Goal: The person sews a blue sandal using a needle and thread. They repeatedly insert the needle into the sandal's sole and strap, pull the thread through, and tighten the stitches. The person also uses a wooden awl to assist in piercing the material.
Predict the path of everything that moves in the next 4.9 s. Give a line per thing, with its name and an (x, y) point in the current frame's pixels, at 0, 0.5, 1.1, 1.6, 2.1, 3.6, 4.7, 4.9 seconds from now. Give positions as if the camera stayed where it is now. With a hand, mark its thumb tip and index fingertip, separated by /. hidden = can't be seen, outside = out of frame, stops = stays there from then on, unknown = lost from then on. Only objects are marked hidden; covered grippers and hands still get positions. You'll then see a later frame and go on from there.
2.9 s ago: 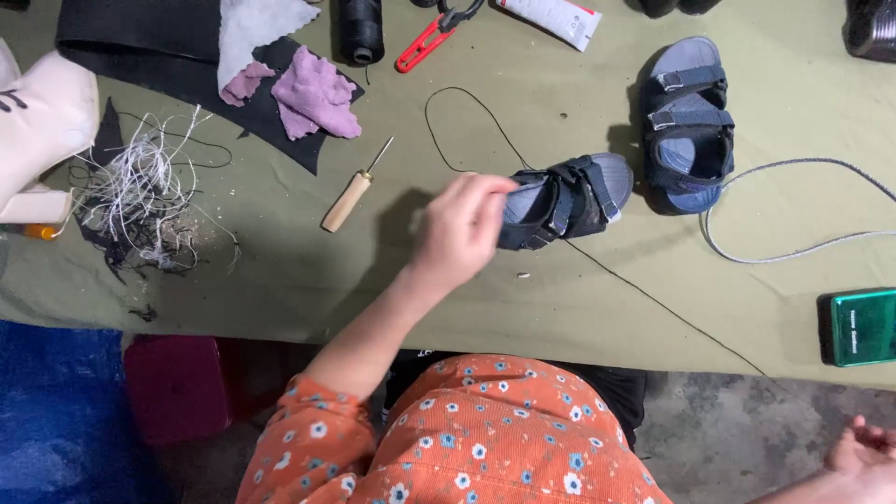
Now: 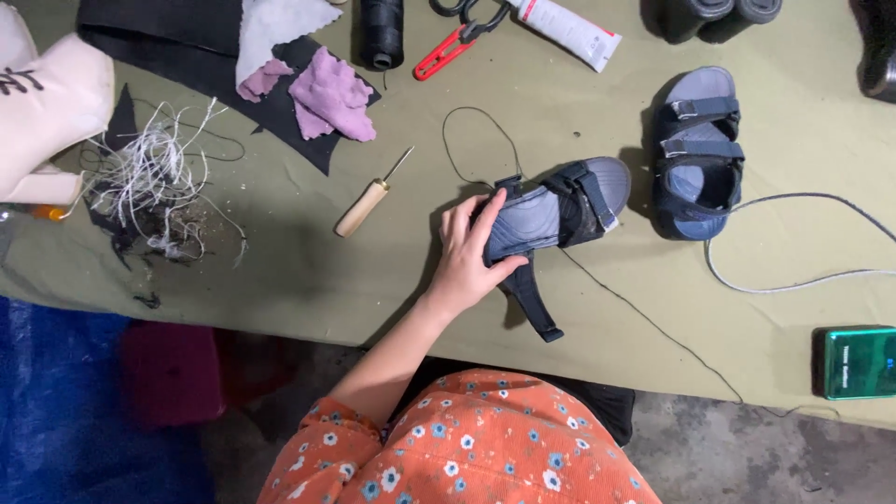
blue strap sandal: (549, 214) (544, 209) (539, 209) (535, 210) (538, 207) (511, 171) (543, 213) (542, 218)
left hand: (526, 261)/(501, 193) (522, 251)/(491, 191) (519, 257)/(493, 197) (518, 258)/(511, 213) (553, 231)/(560, 204) (450, 138)/(447, 143) (593, 187)/(596, 154) (586, 179)/(582, 161)

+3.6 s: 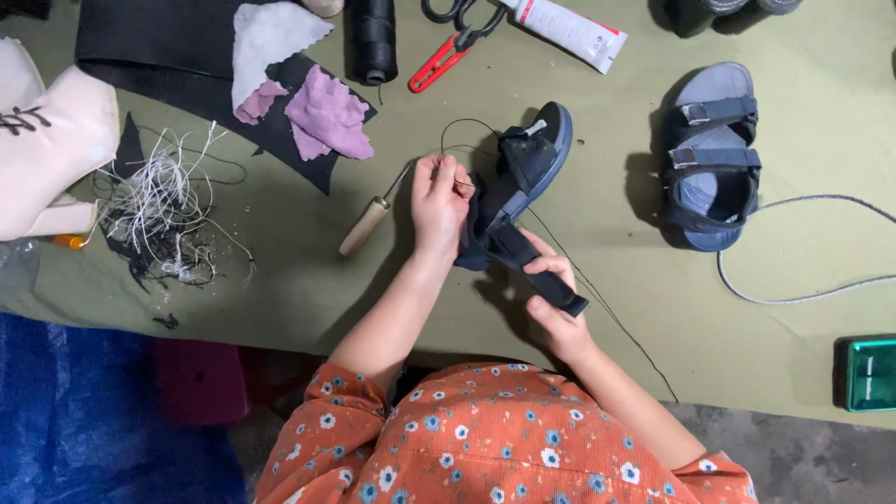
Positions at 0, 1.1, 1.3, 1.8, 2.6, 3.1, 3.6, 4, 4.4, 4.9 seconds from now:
blue strap sandal: (511, 193) (546, 230) (545, 235) (534, 248) (515, 221) (519, 223) (525, 220) stops
left hand: (449, 156)/(446, 161) (599, 203)/(601, 168) (591, 195)/(586, 175) (586, 195)/(575, 183) (509, 137)/(509, 110) (531, 188)/(539, 158) (511, 162)/(513, 141) (494, 163)/(503, 150) (483, 170)/(514, 162) (435, 209)/(436, 197)
right hand: (534, 300)/(529, 273) (598, 211)/(626, 165) (590, 214)/(621, 169) (568, 215)/(624, 158) (533, 192)/(539, 173) (562, 186)/(544, 155) (667, 223)/(631, 170) (667, 246)/(664, 241) (675, 251)/(676, 246) (707, 250)/(704, 235)

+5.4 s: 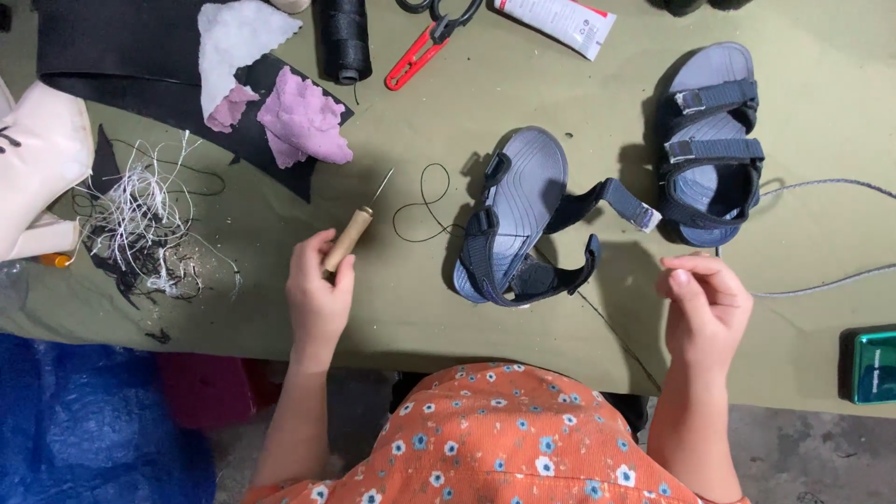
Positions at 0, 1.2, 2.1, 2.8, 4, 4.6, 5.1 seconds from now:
blue strap sandal: (514, 217) (532, 216) (532, 216) (530, 216) (523, 212) stops
wooden-handled awl: (354, 230) (546, 229) (548, 225) (544, 223) (570, 221) (566, 195) (549, 204)
left hand: (346, 259)/(333, 237) (540, 206)/(531, 247) (548, 200)/(538, 245) (549, 202)/(536, 247) (584, 196)/(568, 242) (570, 212)/(548, 231) (477, 202)/(472, 210)
right hand: (676, 271)/(672, 263) (556, 284)/(557, 284) (555, 284)/(556, 284) (553, 283)/(557, 283) (640, 255)/(616, 171) (521, 201)/(515, 202) (524, 201)/(512, 197)

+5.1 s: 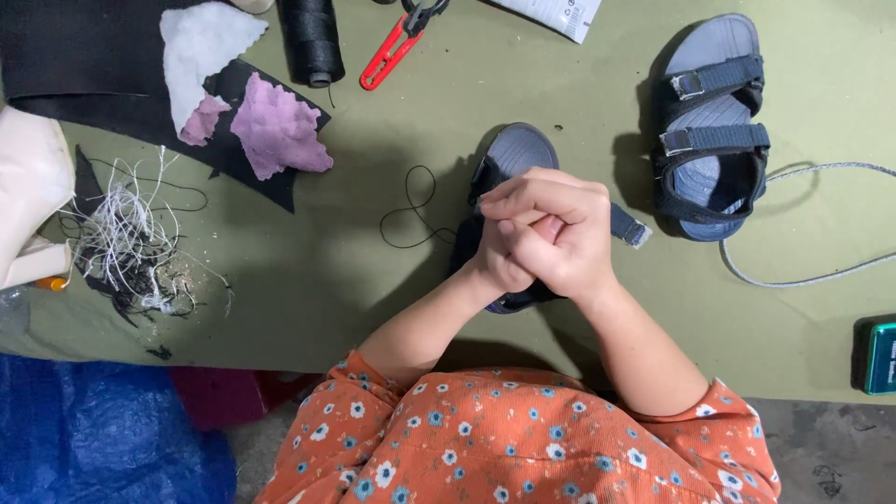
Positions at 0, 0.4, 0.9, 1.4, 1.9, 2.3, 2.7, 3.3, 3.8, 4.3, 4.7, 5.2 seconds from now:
blue strap sandal: (510, 217) (510, 217) (510, 217) (510, 217) (497, 223) (509, 251) (539, 253) (577, 271) (539, 286) (559, 287) (565, 322) (562, 217)
wooden-handled awl: (528, 220) (532, 233) (536, 243) (535, 240) (454, 220) (446, 234) (474, 289) (520, 356) (477, 326) (488, 314) (498, 356) (485, 248)
left hand: (465, 204)/(462, 211) (458, 221)/(458, 224) (488, 230)/(488, 226) (547, 255)/(545, 236) (393, 166)/(408, 209) (376, 177)/(386, 214) (381, 250)/(411, 282) (482, 381)/(506, 359) (474, 335)/(470, 312) (490, 334)/(482, 319) (499, 370)/(475, 378) (504, 262)/(492, 243)
right hand: (499, 221)/(486, 218) (505, 228)/(492, 222) (511, 242)/(494, 236) (509, 244)/(494, 228) (628, 331)/(600, 321) (520, 310)/(507, 243) (573, 286)/(533, 274) (572, 361)/(505, 304) (559, 375)/(507, 287) (562, 349)/(537, 243) (577, 395)/(528, 269) (520, 300)/(569, 185)

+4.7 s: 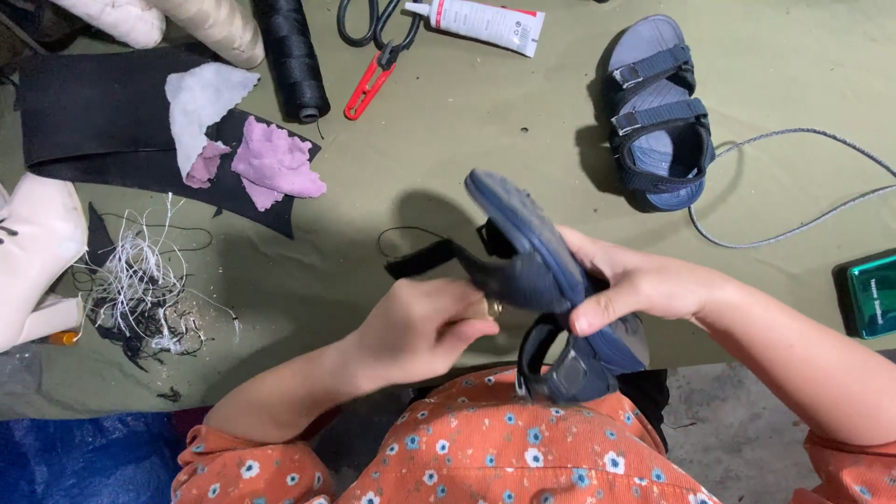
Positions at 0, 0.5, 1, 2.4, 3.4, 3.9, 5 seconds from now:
blue strap sandal: (553, 287) (525, 194) (483, 203) (529, 246) (526, 237) (535, 251) (509, 230)
wooden-handled awl: (489, 307) (469, 226) (437, 221) (456, 292) (460, 275) (465, 279) (451, 287)
left hand: (491, 318)/(470, 332) (487, 235)/(475, 221) (432, 228)/(428, 203) (463, 286)/(452, 298) (459, 284)/(454, 285) (455, 282)/(465, 302) (444, 296)/(440, 298)
right hand: (564, 325)/(509, 233) (501, 249)/(533, 151) (498, 244)/(469, 115) (520, 259)/(484, 162) (503, 286)/(479, 169) (530, 285)/(502, 151) (496, 101)/(494, 185)

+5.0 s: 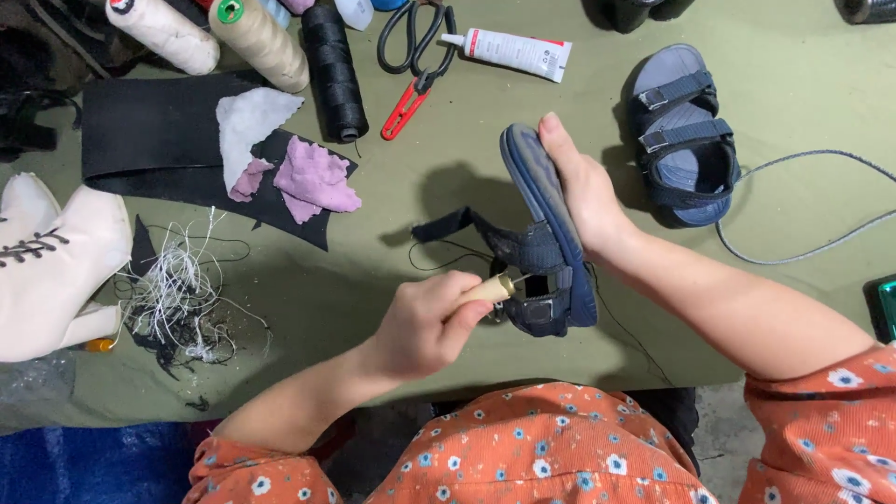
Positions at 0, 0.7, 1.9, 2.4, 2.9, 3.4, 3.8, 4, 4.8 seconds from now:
blue strap sandal: (549, 235) (541, 260) (533, 261) (530, 257) (529, 263) (527, 223) (492, 198) (494, 205) (495, 216)
wooden-handled awl: (490, 291) (488, 311) (483, 304) (485, 301) (477, 306) (472, 264) (450, 236) stops
length of black thread: (623, 329) (623, 329) (623, 329) (623, 329) (623, 329) (623, 329) (584, 259) (617, 232) (569, 112)
left hand: (484, 300)/(479, 302) (482, 312)/(475, 322) (476, 309)/(479, 297) (483, 305)/(472, 297) (487, 316)/(477, 304) (482, 268)/(469, 249) (464, 239)/(445, 231) (461, 240)/(442, 235) (462, 245)/(446, 244)
right hand: (536, 117)/(531, 195) (526, 148)/(514, 219) (528, 152)/(516, 216) (527, 152)/(517, 213) (523, 155)/(514, 217) (534, 109)/(498, 161) (580, 253)/(565, 249) (633, 233)/(625, 240) (632, 48)/(616, 63)

